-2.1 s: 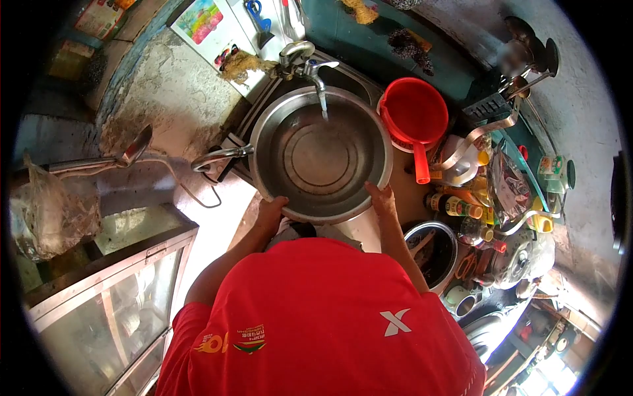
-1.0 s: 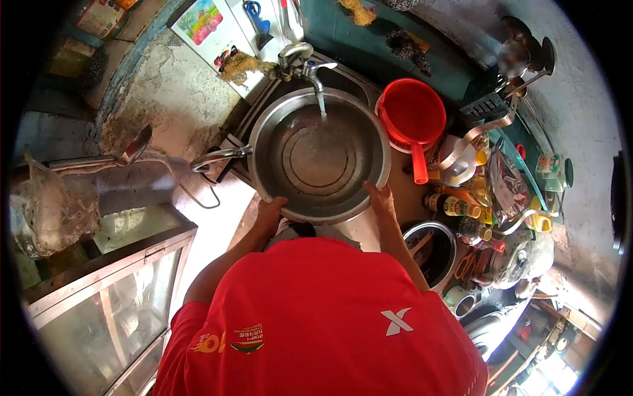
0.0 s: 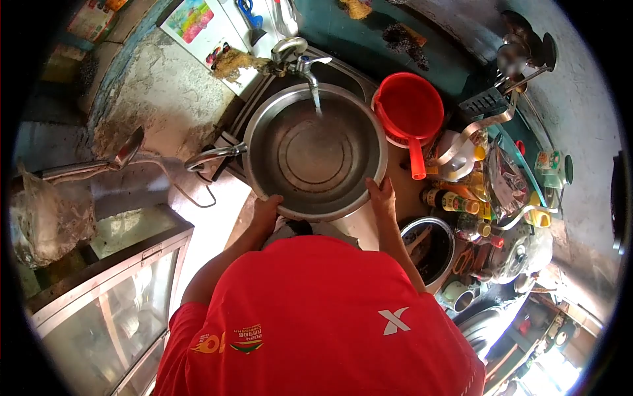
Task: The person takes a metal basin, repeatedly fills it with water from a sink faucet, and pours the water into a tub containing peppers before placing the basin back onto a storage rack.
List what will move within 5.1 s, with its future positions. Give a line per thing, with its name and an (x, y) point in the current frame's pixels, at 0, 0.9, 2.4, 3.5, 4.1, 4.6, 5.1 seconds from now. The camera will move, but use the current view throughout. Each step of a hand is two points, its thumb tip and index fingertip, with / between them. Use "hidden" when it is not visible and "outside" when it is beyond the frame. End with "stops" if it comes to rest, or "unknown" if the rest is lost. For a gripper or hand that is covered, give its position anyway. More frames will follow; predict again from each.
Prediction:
metal basin: (315, 152) (315, 153) (315, 153) (321, 160) (327, 158) (332, 175) (331, 217)
left hand: (279, 198)/(282, 196) (280, 198)/(282, 197) (278, 199)/(281, 198) (280, 197)/(280, 195) (280, 199)/(281, 195) (281, 210)/(280, 210) (265, 242)/(268, 240)
right hand: (369, 180)/(374, 175) (369, 181)/(372, 176) (379, 180)/(389, 168) (316, 73)/(319, 54) (380, 191)/(399, 177) (374, 210)/(373, 210) (363, 260)/(362, 257)

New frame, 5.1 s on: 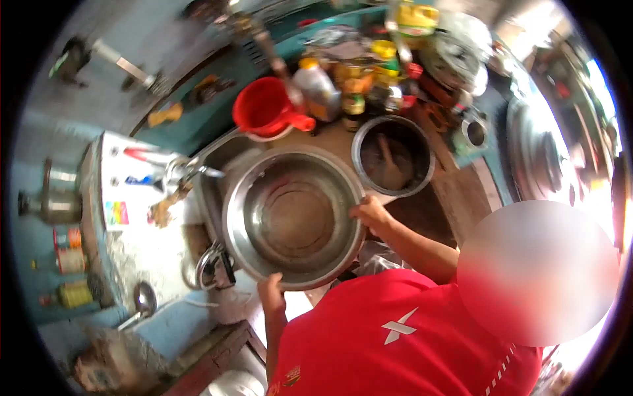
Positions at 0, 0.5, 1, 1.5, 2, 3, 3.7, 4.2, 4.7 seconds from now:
metal basin: (295, 217) (379, 231) (508, 264) (551, 304) (552, 313) (564, 307) (554, 298) (556, 297) (564, 296)
left hand: (280, 278)/(280, 275) (323, 293)/(316, 282) (449, 286)/(443, 280) (540, 295)/(538, 295) (553, 301)/(549, 300) (568, 298)/(566, 296) (559, 290)/(558, 289) (562, 290)/(560, 289) (573, 291)/(573, 285)
right hand: (352, 213)/(352, 213) (434, 252)/(428, 244) (520, 299)/(519, 290) (538, 335)/(537, 333) (536, 341)/(535, 341) (553, 327)/(552, 326) (545, 314)/(544, 313) (547, 312)/(546, 311) (552, 310)/(550, 307)

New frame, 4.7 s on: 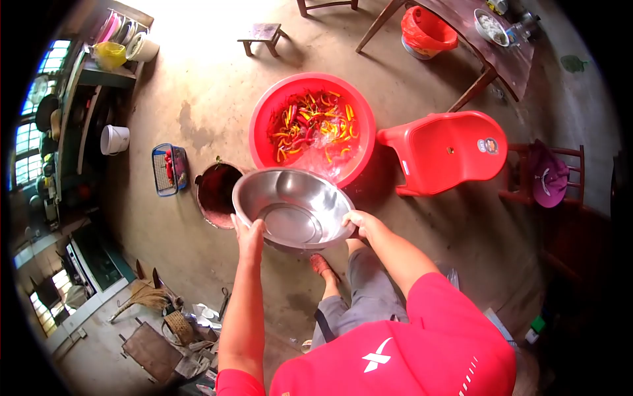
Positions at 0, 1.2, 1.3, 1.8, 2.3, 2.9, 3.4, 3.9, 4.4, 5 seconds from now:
metal basin: (293, 211) (257, 358) (264, 381) outside outside outside outside outside outside outside
left hand: (259, 224)/(247, 211) (285, 384)/(287, 376) outside/(295, 392) outside outside outside outside outside stops
right hand: (342, 223)/(337, 223) (288, 345)/(286, 334) (279, 367)/(279, 356) (280, 395)/(281, 390) outside outside outside outside stops

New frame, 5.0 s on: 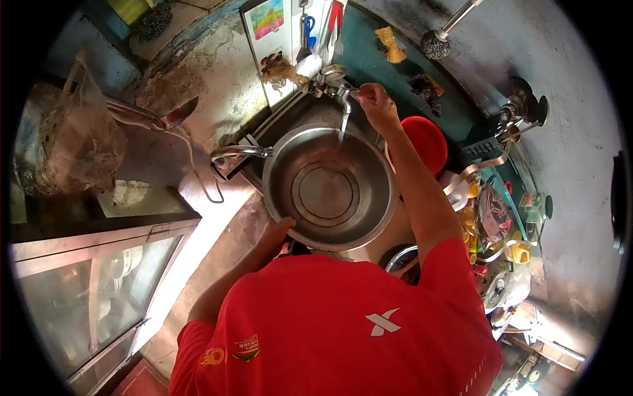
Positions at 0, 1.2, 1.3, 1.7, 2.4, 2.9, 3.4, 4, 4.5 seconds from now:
left hand: (293, 219)/(295, 216) (298, 229)/(299, 223) (298, 231)/(300, 224) (297, 224)/(300, 225) (299, 224)/(301, 219) (297, 224)/(301, 222) (294, 234)/(295, 227) (300, 238)/(296, 230) (293, 232)/(294, 224)
right hand: (364, 99)/(363, 88) (355, 109)/(361, 81) stops

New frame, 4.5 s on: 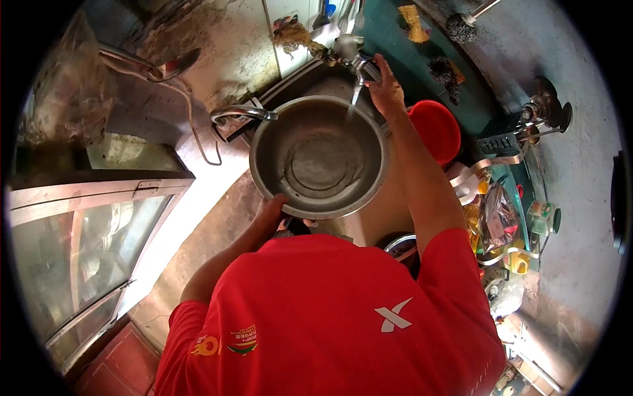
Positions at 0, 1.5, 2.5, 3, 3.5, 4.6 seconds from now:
metal basin: (318, 157) (317, 158) (315, 157) (321, 158) (322, 195) outside
left hand: (288, 202)/(290, 195) (286, 204)/(287, 197) (285, 201)/(289, 193) (288, 210)/(285, 201) (265, 227)/(264, 222) (297, 385)/(305, 388)
right hand: (371, 81)/(380, 56) (373, 86)/(382, 60) (377, 112)/(391, 94) (357, 190)/(352, 189) (336, 249)/(334, 247) outside

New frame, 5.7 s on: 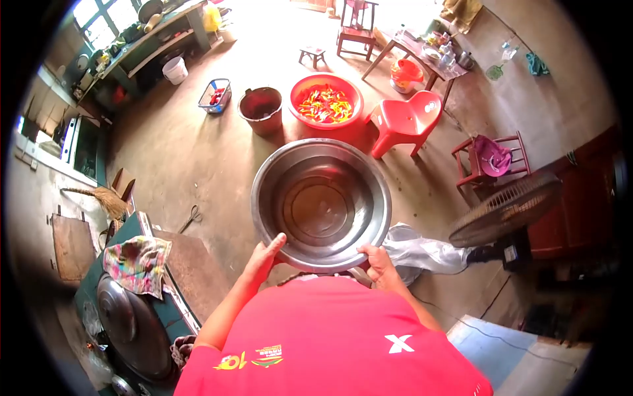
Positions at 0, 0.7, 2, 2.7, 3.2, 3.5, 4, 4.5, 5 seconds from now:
metal basin: (321, 205) (337, 122) (347, 91) (309, 82) (272, 65) (262, 41) (236, 15) outside (227, 1)
left hand: (282, 235)/(287, 240) (227, 205)/(222, 206) (226, 140)/(223, 146) (176, 138)/(176, 141) (178, 92)/(179, 95) (187, 73)/(187, 77) (209, 16)/(210, 24) (222, 4)/(223, 6) (222, 5)/(222, 8)
right hand: (361, 247)/(358, 243) (357, 145)/(356, 145) (360, 91)/(365, 94) (318, 80)/(323, 83) (273, 73)/(275, 76) (266, 44)/(268, 48) (249, 14)/(250, 16) outside outside

